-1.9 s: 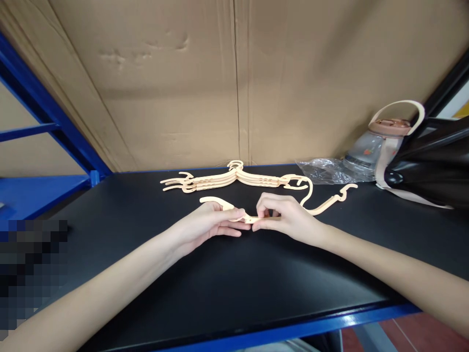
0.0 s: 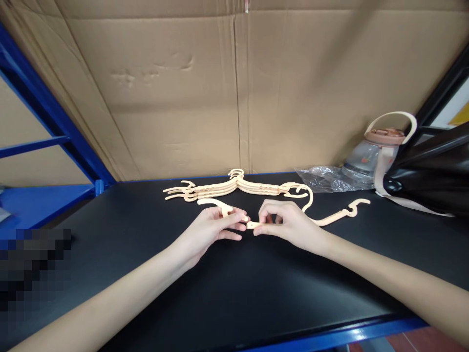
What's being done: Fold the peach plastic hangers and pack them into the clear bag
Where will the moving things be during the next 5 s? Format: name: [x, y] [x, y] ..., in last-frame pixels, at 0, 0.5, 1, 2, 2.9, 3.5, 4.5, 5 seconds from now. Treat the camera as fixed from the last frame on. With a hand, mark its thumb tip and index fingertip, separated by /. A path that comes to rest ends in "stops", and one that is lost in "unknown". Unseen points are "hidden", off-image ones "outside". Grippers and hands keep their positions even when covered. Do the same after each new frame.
peach plastic folding hanger: [302, 216] [303, 217] [305, 216] [302, 216] [303, 219] [303, 218] [304, 225] [286, 217]
left hand: [246, 214]/[247, 217] [248, 220]/[250, 224] [253, 225]/[252, 230] [253, 226]/[254, 234] [250, 230]/[251, 236] [251, 236]/[253, 243] [251, 219]/[251, 217] [240, 207]/[238, 206]
right hand: [253, 232]/[264, 230] [253, 233]/[266, 232] [254, 236]/[268, 235] [251, 237]/[264, 236] [253, 241]/[266, 239] [255, 249]/[268, 244] [250, 225]/[265, 226] [259, 221]/[258, 209]

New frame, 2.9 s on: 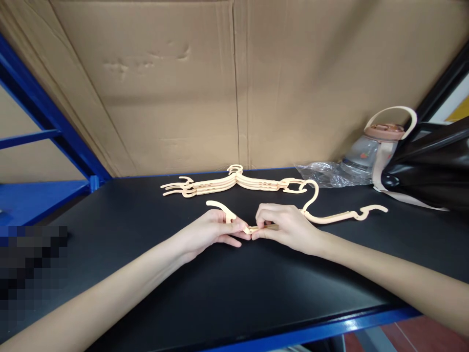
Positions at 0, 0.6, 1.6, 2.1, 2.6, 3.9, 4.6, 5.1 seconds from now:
peach plastic folding hanger: [303, 214] [303, 212] [303, 219] [286, 211] [277, 210] [242, 148] [230, 163] [232, 169]
left hand: [249, 224]/[251, 231] [251, 231]/[253, 238] [251, 214]/[250, 212] [240, 202]/[237, 201] [233, 201]/[228, 202] [161, 152]/[154, 149] [188, 180]/[187, 182] [187, 195]/[193, 186]
right hand: [252, 236]/[265, 234] [255, 244]/[267, 239] [250, 220]/[264, 221] [258, 215]/[258, 204] unknown

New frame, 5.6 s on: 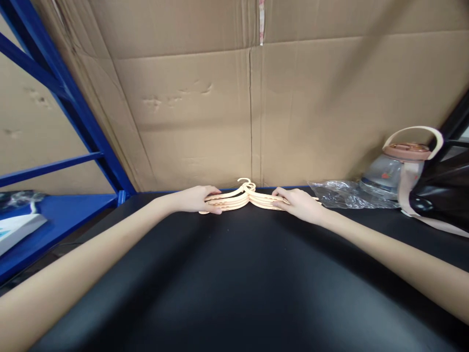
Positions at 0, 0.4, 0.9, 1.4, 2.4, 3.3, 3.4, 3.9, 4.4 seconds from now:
left hand: [219, 213]/[220, 200] [236, 206]/[228, 206] [235, 211]/[233, 206] [239, 209]/[229, 207] [258, 220]/[260, 203] [253, 236]/[252, 222] [254, 237]/[252, 222] [246, 221]/[242, 223] [221, 205]/[220, 200]
right hand: [273, 202]/[273, 200] [275, 200]/[276, 204] [277, 210]/[277, 202] [275, 206]/[278, 205] [276, 209]/[273, 204] [275, 244]/[267, 226] [275, 244]/[267, 225] [275, 240]/[269, 228] [288, 202]/[286, 193]

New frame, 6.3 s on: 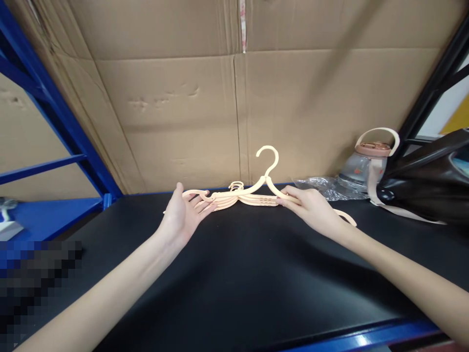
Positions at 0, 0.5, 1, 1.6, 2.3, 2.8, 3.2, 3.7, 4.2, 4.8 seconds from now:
peach plastic folding hanger: [265, 179] [258, 188] [244, 202] [214, 189] [232, 203] [228, 202] [241, 217] [260, 191] [258, 193] [247, 210]
left hand: [182, 185]/[201, 191] [234, 209]/[233, 201] [249, 215]/[246, 204] [225, 193]/[224, 197] [235, 206]/[235, 212] [236, 208]/[237, 207] [250, 221]/[251, 217] [239, 202]/[248, 223] [232, 202]/[238, 204] [225, 191]/[232, 190]
right hand: [280, 199]/[286, 205] [274, 208]/[285, 213] [263, 227]/[269, 229] [286, 190]/[301, 212] [275, 205]/[270, 189] [283, 199]/[281, 199] [260, 244]/[263, 215] [272, 212]/[275, 213] [271, 214]/[272, 186] [268, 230]/[257, 205]

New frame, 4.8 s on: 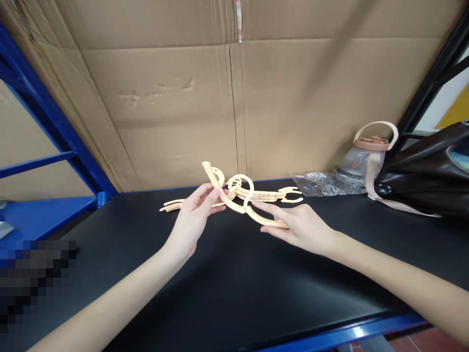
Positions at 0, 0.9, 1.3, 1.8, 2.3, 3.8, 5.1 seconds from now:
peach plastic folding hanger: [244, 206] [243, 221] [243, 220] [242, 218] [251, 222] [240, 218] [251, 232]
left hand: [221, 188]/[228, 187] [239, 202]/[241, 198] [232, 197]/[234, 198] [231, 197]/[231, 195] [247, 212]/[248, 209] [229, 200]/[234, 190] [248, 248]/[255, 228]
right hand: [266, 227]/[254, 202] [266, 242]/[249, 221] [270, 240]/[257, 212] [274, 214]/[275, 210] [269, 212]/[269, 211] [253, 240]/[250, 219] [269, 235]/[258, 221]

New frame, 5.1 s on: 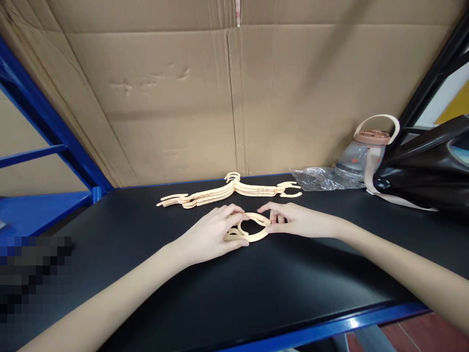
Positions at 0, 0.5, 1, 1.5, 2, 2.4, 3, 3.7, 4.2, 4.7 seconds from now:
peach plastic folding hanger: [249, 227] [249, 227] [246, 227] [244, 227] [245, 227] [244, 231] [245, 231] [247, 226] [228, 223] [192, 222]
left hand: [247, 243]/[253, 222] [244, 234]/[240, 242] [239, 226]/[244, 224] [224, 230]/[242, 239] [236, 246]/[242, 225] [241, 249]/[246, 214] [241, 247]/[232, 238] [236, 240]/[233, 232] [214, 234]/[226, 214] [178, 229]/[193, 212]
right hand: [267, 229]/[257, 215] [268, 232]/[261, 220] [267, 234]/[259, 218] [266, 232]/[259, 220] [265, 231]/[256, 218] [255, 263]/[239, 239] [257, 264]/[240, 238] [262, 246]/[249, 206] [267, 232]/[255, 199] [272, 189]/[268, 186]

